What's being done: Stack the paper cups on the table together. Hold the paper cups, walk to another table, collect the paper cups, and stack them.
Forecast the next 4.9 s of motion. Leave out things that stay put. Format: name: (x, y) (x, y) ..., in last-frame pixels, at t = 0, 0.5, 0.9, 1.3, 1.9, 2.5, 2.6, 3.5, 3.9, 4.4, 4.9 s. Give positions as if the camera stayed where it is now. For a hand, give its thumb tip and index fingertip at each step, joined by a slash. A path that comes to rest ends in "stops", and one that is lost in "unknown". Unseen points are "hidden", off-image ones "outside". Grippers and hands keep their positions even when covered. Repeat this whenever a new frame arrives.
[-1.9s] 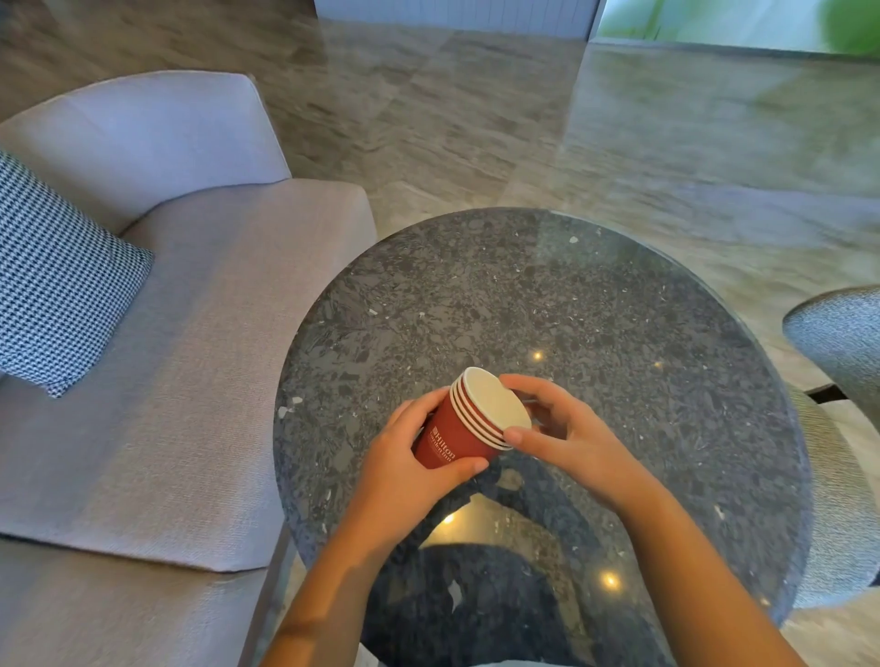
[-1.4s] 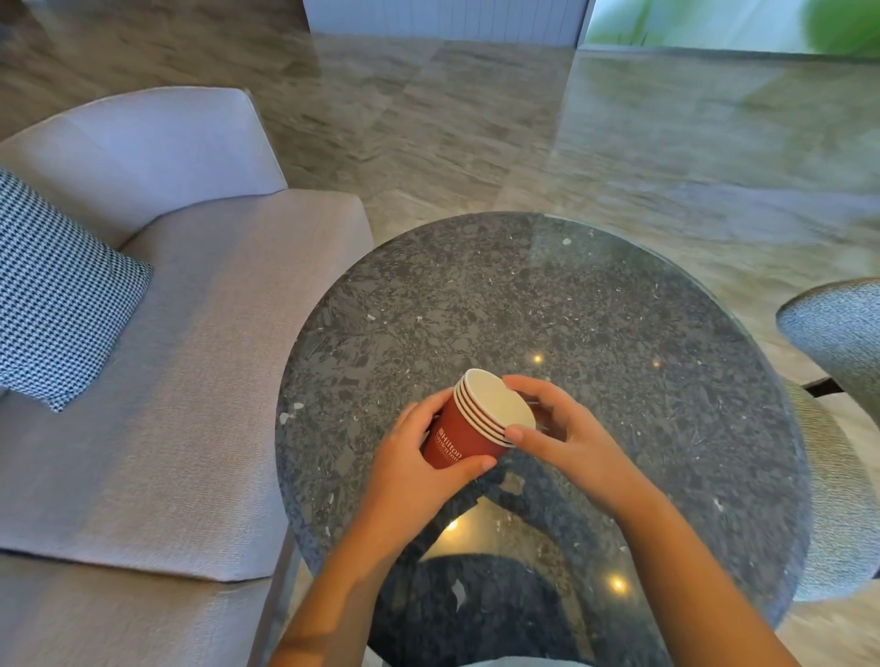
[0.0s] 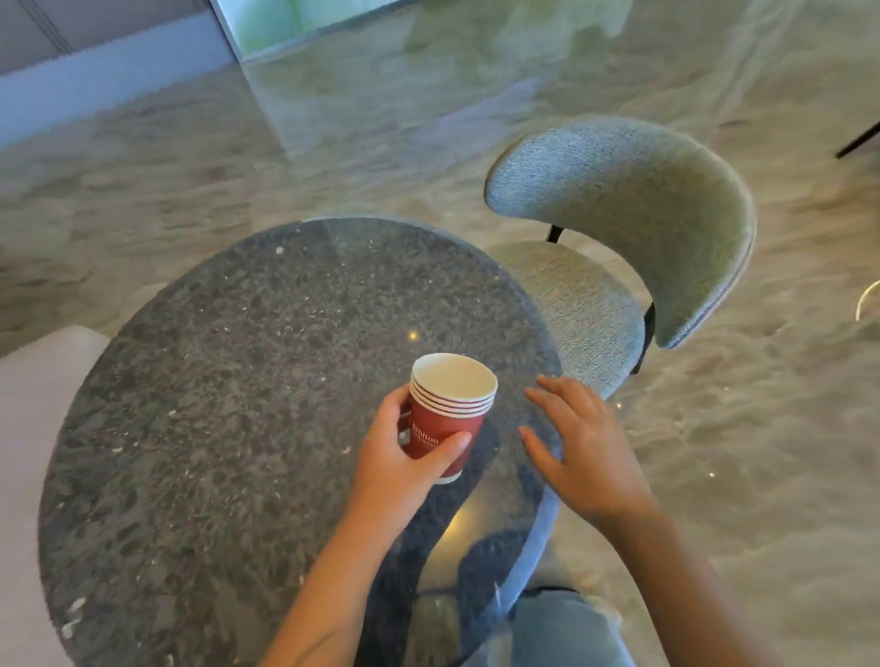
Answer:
stack of red paper cups: (448, 410) (725, 373) outside outside outside outside outside outside outside outside outside
left hand: (466, 439)/(430, 388) (758, 407)/(703, 352) outside outside outside outside outside outside outside outside outside
right hand: (523, 434)/(529, 393) (764, 426)/(778, 388) outside outside outside outside outside outside outside outside outside

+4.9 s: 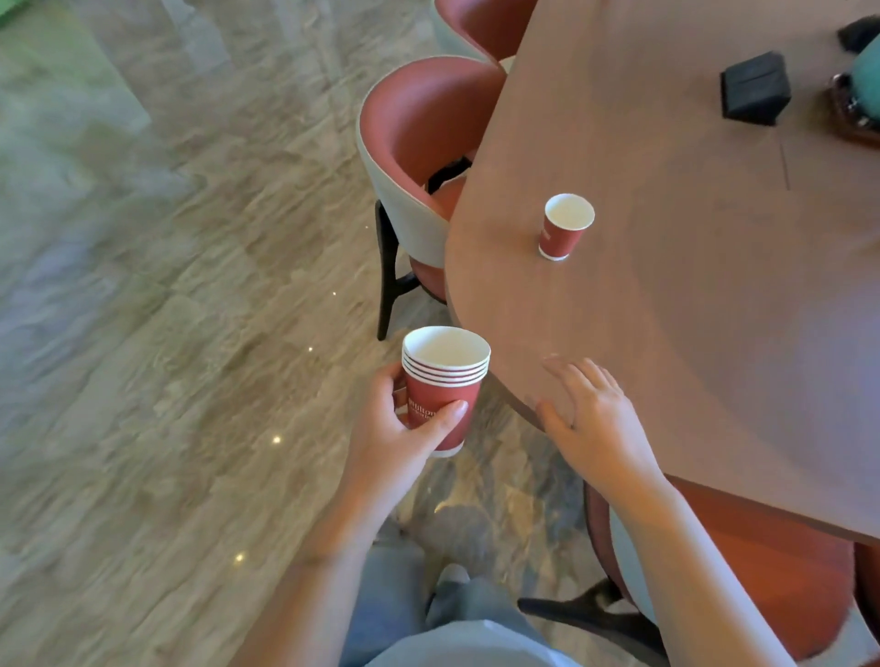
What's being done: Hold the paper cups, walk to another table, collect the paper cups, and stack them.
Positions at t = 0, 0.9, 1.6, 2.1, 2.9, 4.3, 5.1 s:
stack of red paper cups: (443, 385) (459, 185) (486, 175) (489, 164) (483, 163) (412, 154) (235, 154)
red paper cup: (564, 226) (564, 226) (566, 230) (568, 224) (546, 138) (437, 171) hidden
left hand: (463, 408)/(426, 369) (464, 200)/(452, 173) (494, 183)/(477, 165) (496, 180)/(484, 152) (488, 184)/(486, 145) (429, 186)/(412, 132) (252, 175)/(216, 145)
right hand: (542, 398)/(543, 361) (528, 194)/(552, 172) (546, 220)/(592, 192) (546, 210)/(590, 189) (546, 108)/(571, 93) (423, 159)/(429, 130) (273, 139)/(288, 128)

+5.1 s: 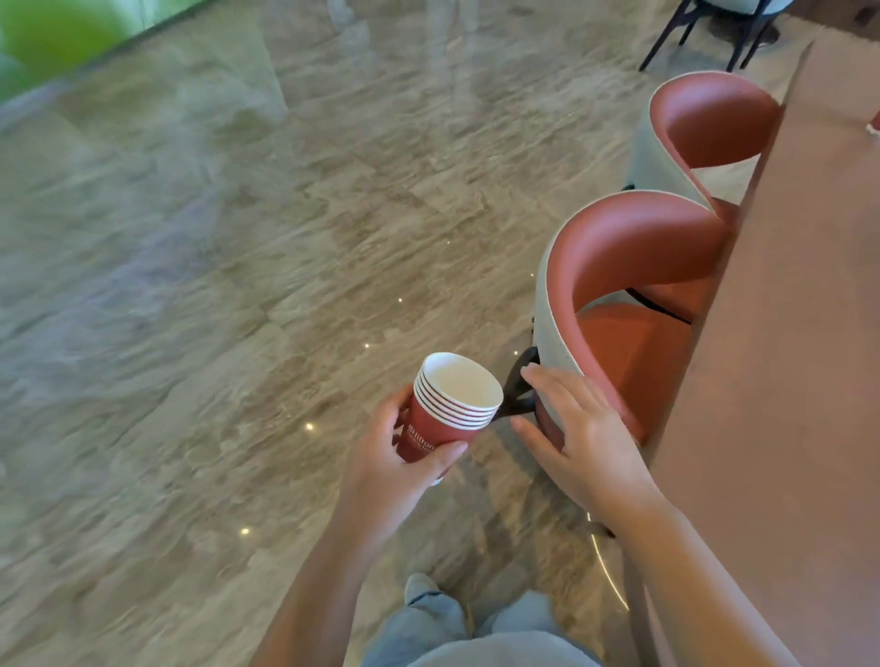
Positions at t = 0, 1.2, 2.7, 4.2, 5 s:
stack of red paper cups: (448, 410) (482, 103) outside outside outside
red paper cup: (875, 124) (875, 124) (875, 124) (875, 124) outside
left hand: (465, 450)/(427, 391) (489, 110)/(473, 99) outside outside outside
right hand: (512, 415)/(518, 368) (532, 138)/(546, 124) outside (863, 11)/outside outside

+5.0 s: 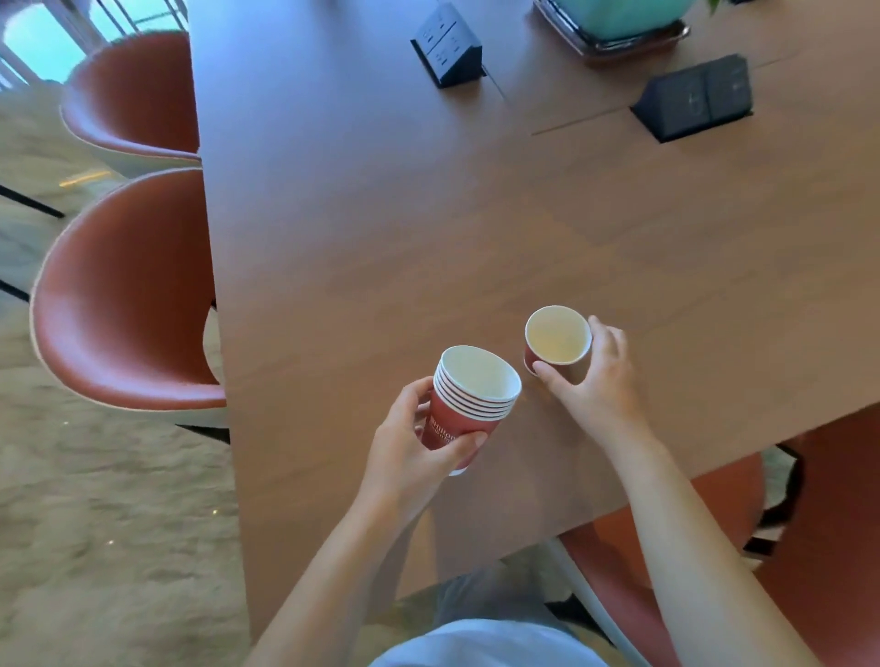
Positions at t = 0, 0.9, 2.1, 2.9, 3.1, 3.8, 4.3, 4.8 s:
stack of red paper cups: (469, 403) (497, 391) outside outside outside outside outside outside
red paper cup: (555, 340) (604, 370) outside outside outside outside hidden hidden
left hand: (483, 442)/(455, 384) (496, 431)/(489, 368) outside/(633, 666) outside outside outside outside outside
right hand: (535, 363)/(593, 313) (574, 370)/(651, 342) outside outside outside outside outside outside

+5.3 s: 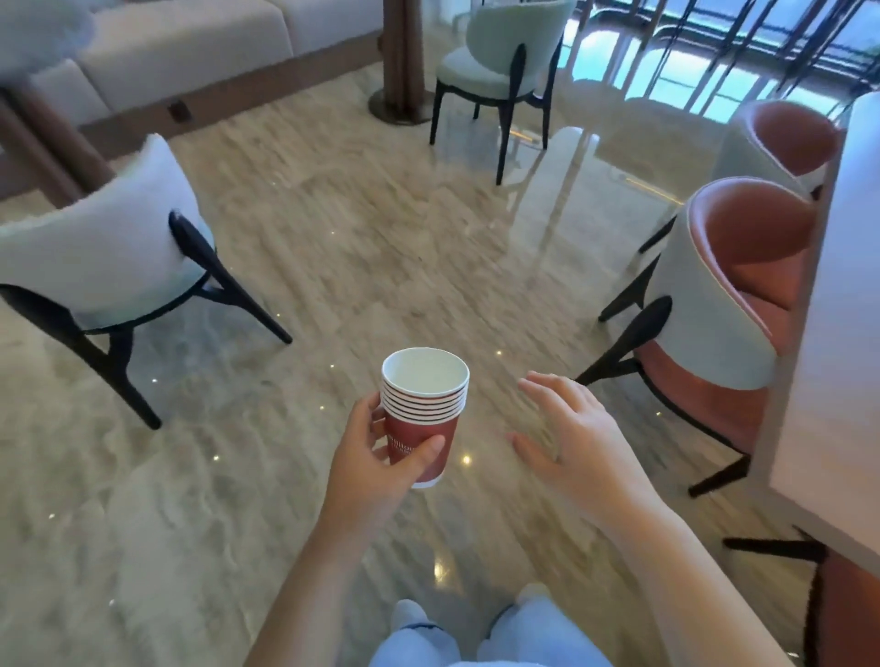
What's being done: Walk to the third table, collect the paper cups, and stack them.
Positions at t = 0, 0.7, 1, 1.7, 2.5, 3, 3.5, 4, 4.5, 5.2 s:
stack of red paper cups: (422, 410) (432, 208) (441, 165) (353, 32) outside outside outside outside outside outside
left hand: (440, 448)/(404, 397) (448, 227)/(417, 203) (452, 185)/(428, 155) (363, 37)/(345, 28) outside outside outside outside outside outside
right hand: (507, 434)/(517, 381) (477, 219)/(482, 196) (488, 174)/(491, 156) (391, 47)/(397, 38) outside outside outside outside outside outside

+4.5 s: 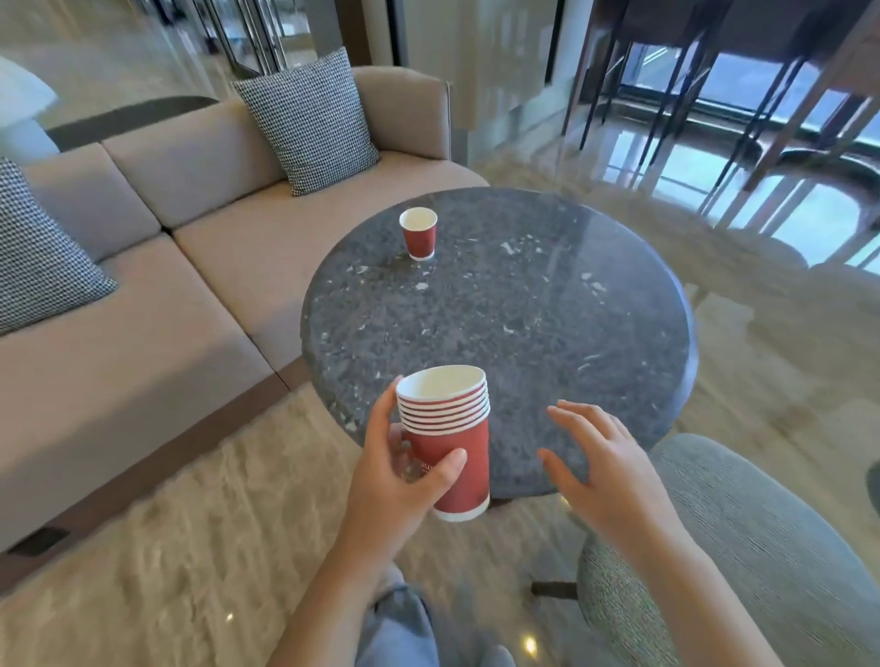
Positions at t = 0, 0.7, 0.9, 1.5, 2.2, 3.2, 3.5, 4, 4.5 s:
stack of red paper cups: (447, 439) (323, 234) (336, 227) (358, 220) (365, 220) (401, 239) (405, 240) (400, 239) (399, 227)
red paper cup: (419, 232) (419, 232) (419, 232) (423, 232) (432, 240) (475, 209) (462, 207) (440, 222) (429, 234)
left hand: (462, 459)/(408, 379) (335, 241)/(301, 203) (349, 234)/(316, 198) (366, 221)/(340, 202) (375, 226)/(349, 200) (407, 262)/(390, 217) (410, 261)/(397, 218) (403, 258)/(396, 212) (400, 257)/(393, 208)
right hand: (541, 456)/(550, 416) (401, 244)/(412, 224) (411, 224)/(424, 205) (409, 229)/(437, 203) (411, 233)/(441, 210) (458, 205)/(494, 176) (446, 200)/(478, 171) (425, 210)/(448, 185) (400, 218)/(428, 205)

